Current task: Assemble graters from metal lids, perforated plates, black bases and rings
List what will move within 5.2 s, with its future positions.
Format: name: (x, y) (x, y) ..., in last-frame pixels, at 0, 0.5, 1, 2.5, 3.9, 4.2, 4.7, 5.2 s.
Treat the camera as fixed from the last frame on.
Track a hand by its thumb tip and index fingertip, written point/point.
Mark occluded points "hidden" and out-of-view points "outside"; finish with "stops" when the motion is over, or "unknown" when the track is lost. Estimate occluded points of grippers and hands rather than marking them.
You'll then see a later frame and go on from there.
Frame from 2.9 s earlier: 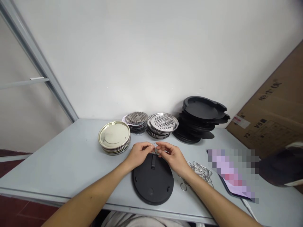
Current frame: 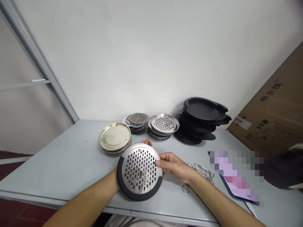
round grater with black base: (140, 172) (151, 181) (154, 172) (156, 164) (156, 166) stops
left hand: (147, 145)/(149, 144) (154, 145)/(154, 146) unknown
right hand: (156, 163)/(155, 168) (161, 164)/(159, 165) (161, 157)/(155, 157) (162, 149)/(157, 147) (164, 147)/(156, 149) (163, 148)/(156, 150) (163, 148)/(156, 144) (163, 149)/(160, 144)

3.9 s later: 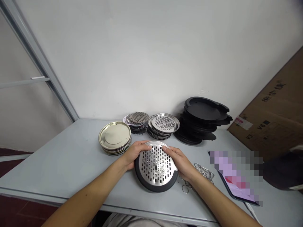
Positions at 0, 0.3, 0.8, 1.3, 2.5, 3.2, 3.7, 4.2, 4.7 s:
round grater with black base: (156, 166) (157, 166) (157, 168) (156, 168) (160, 160) (125, 110) (91, 116) (97, 126) (103, 127)
left hand: (153, 149)/(157, 144) (153, 149)/(158, 144) (152, 146)/(157, 141) (153, 151)/(158, 141) (155, 150)/(158, 141) (111, 113)/(114, 111) (85, 117)/(83, 118) (93, 124)/(91, 126) (97, 127)/(94, 130)
right hand: (164, 146)/(156, 149) (164, 147)/(156, 149) (163, 148)/(156, 144) (163, 148)/(160, 143) (170, 143)/(167, 138) (178, 138)/(166, 132) (172, 142)/(163, 137) (170, 143)/(161, 139) (168, 145)/(159, 142)

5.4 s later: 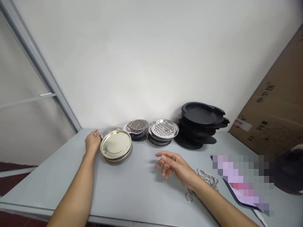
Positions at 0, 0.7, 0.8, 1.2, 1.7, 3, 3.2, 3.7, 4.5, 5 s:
right hand: (162, 156)/(157, 156) (158, 165)/(164, 174) (158, 167)/(162, 174) (158, 172)/(159, 174) (158, 167)/(159, 169) stops

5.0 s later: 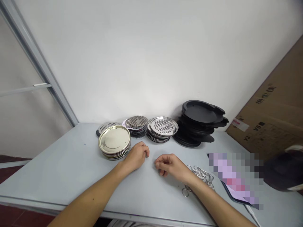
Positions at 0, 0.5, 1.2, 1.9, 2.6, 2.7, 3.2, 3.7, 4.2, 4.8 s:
gold metal lid: (115, 139) (115, 139) (114, 139) (114, 139) (148, 156) (150, 158) (152, 170) (152, 177) stops
left hand: (144, 151)/(150, 156) (143, 152)/(148, 157) (132, 138)/(127, 138) (127, 139)/(126, 142) (160, 169)/(161, 173) (163, 172)/(163, 176) (150, 150)/(151, 150) (150, 156)/(152, 156) stops
right hand: (156, 164)/(155, 167) (156, 164)/(155, 167) (156, 164)/(156, 167) (155, 164)/(156, 167) (163, 146)/(161, 155) (162, 147)/(160, 153) (159, 155)/(157, 153) (158, 157)/(155, 160) (161, 159)/(155, 158) (162, 160)/(155, 160)

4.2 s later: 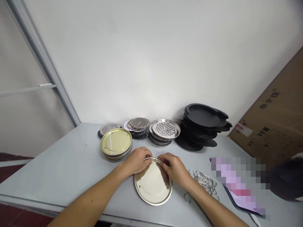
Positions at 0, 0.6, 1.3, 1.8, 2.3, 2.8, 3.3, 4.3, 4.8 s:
left hand: (153, 160)/(153, 160) (152, 158)/(153, 159) (147, 159)/(153, 162) (148, 159)/(153, 162) (151, 159)/(152, 162) (152, 159)/(152, 161) (152, 144)/(153, 145) (145, 128)/(146, 128) (146, 132)/(147, 133)

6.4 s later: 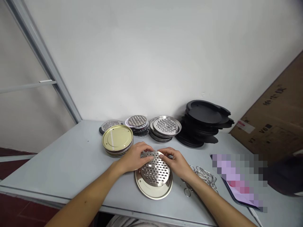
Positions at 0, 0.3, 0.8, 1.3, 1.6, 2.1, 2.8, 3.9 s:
perforated steel plate: (155, 168) (154, 170) (154, 175) (154, 176) (154, 178) stops
left hand: (152, 157)/(155, 152) (150, 158)/(153, 151) (150, 162)/(153, 155) (149, 165)/(153, 157) (148, 166)/(154, 158) (148, 167)/(154, 159) (148, 160)/(155, 160) (145, 161)/(152, 165)
right hand: (160, 155)/(157, 151) (159, 157)/(156, 154) (159, 161)/(156, 159) (159, 163)/(157, 161) (160, 163)/(157, 162) (159, 165)/(156, 164) stops

